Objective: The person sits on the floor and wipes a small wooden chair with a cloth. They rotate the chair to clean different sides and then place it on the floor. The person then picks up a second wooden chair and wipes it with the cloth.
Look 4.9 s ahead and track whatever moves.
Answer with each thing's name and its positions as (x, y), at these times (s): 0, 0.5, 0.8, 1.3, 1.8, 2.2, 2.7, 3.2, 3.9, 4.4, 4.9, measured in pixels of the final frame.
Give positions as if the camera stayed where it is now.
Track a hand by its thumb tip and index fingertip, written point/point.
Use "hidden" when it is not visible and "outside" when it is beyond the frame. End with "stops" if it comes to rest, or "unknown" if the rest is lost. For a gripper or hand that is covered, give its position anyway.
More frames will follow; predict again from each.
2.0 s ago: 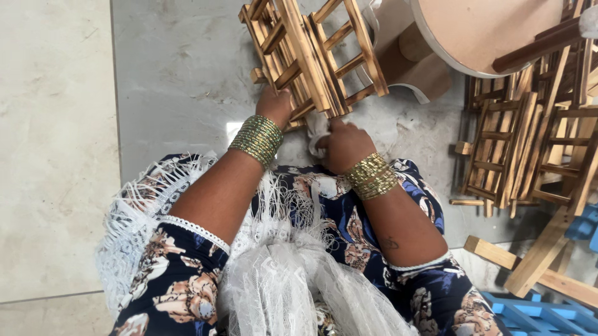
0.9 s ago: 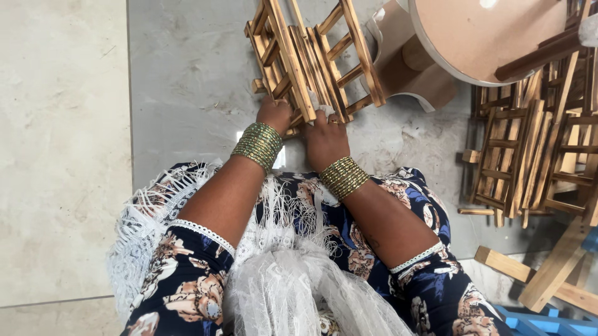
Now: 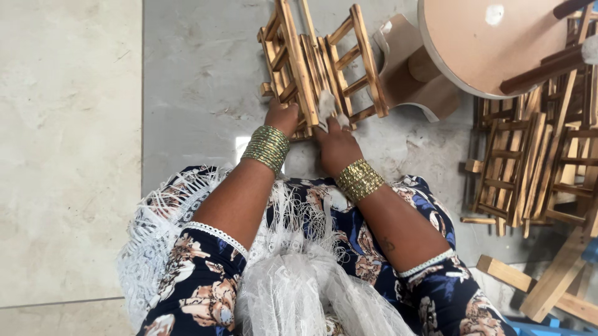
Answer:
small slatted wooden chair: (320, 73) (320, 68) (322, 69) (319, 56) (342, 57) (338, 67) (337, 59) (326, 57) (323, 56) (321, 59) (326, 63)
grey-white wiping cloth: (328, 107) (330, 104) (334, 134) (349, 125) (403, 110) (409, 108) (368, 120) (317, 126) (340, 67) (336, 61) (347, 84)
left hand: (295, 103)/(281, 100) (299, 101)/(289, 97) (302, 93)/(301, 94) (295, 76)/(300, 73) (311, 93)/(321, 85) (286, 100)/(297, 94) (303, 133)/(264, 116) (309, 107)/(306, 95) (313, 115)/(310, 108) (322, 120)/(313, 113) (309, 109)/(312, 103)
right hand: (325, 146)/(314, 126) (325, 132)/(319, 117) (344, 148)/(331, 130) (354, 149)/(345, 126) (373, 124)/(412, 102) (365, 120)/(393, 91) (331, 131)/(361, 105) (307, 145)/(319, 117) (333, 97)/(344, 72) (334, 74)/(336, 58) (337, 120)/(333, 96)

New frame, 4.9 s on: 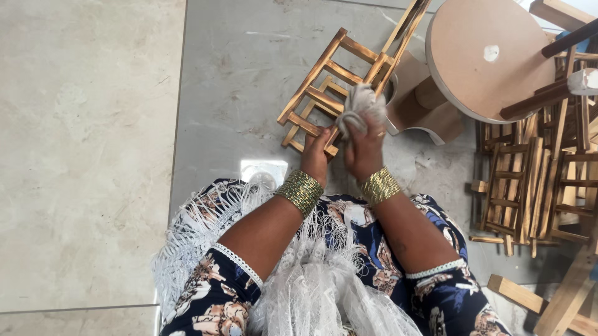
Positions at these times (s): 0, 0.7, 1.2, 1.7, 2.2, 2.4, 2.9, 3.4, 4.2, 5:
small slatted wooden chair: (341, 91) (342, 88) (345, 86) (348, 86) (342, 86) (336, 86) (316, 97) (299, 110) (300, 105) (294, 91)
grey-white wiping cloth: (361, 109) (399, 107) (384, 81) (413, 86) (385, 117) (397, 121) (352, 115) (363, 105) (341, 120) (335, 129)
left hand: (325, 131)/(327, 126) (334, 134)/(328, 129) (339, 136)/(333, 130) (339, 136)/(334, 126) (332, 134)/(326, 125) (330, 131)/(321, 122) (297, 142)/(290, 128) (268, 160)/(262, 145) (271, 138)/(274, 129) (275, 121)/(267, 112)
right hand: (351, 141)/(348, 119) (394, 135)/(400, 118) (355, 100)/(361, 91) (437, 83)/(443, 75) (401, 126)/(404, 115) (398, 127)/(412, 113) (341, 138)/(336, 116) (353, 124)/(357, 100) (334, 131)/(345, 110) (340, 146)/(334, 130)

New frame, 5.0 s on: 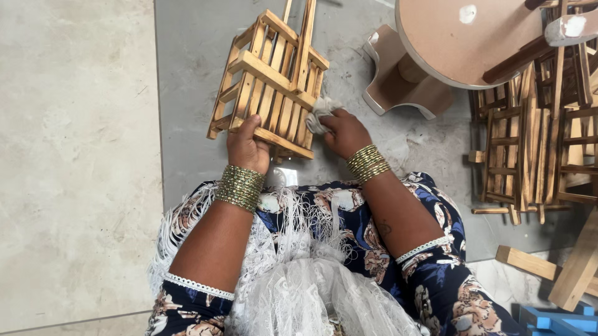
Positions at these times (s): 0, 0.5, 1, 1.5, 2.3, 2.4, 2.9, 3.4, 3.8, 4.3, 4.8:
grey-white wiping cloth: (320, 117) (308, 120) (325, 127) (320, 128) (317, 128) (328, 133) (319, 131) (313, 128) (320, 133) (324, 134) (329, 141)
left hand: (256, 116)/(248, 108) (251, 121)/(247, 117) (244, 122)/(242, 122) (242, 120)/(240, 120) (243, 121)/(243, 120) (242, 121)/(241, 121) (246, 122)/(245, 120) (246, 123)/(247, 119) (254, 124)/(252, 118) (257, 123)/(256, 116) (252, 122)/(251, 120)
right hand: (327, 133)/(319, 117) (319, 135)/(312, 118) (332, 144)/(327, 128) (325, 142)/(320, 120) (318, 145)/(317, 122) (322, 150)/(328, 137) (319, 149)/(318, 122) (317, 147)/(312, 120) (321, 147)/(317, 124) (325, 152)/(321, 128) (340, 150)/(339, 135)

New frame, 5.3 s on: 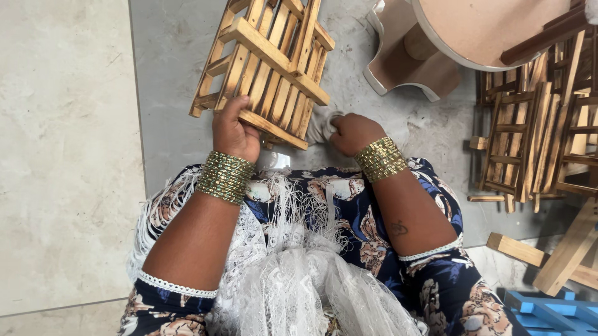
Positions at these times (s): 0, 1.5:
small slatted wooden chair: (267, 65) (253, 54)
grey-white wiping cloth: (323, 125) (287, 106)
left hand: (244, 97)/(243, 91) (228, 93)/(233, 87)
right hand: (334, 137)/(335, 130) (289, 144)/(288, 119)

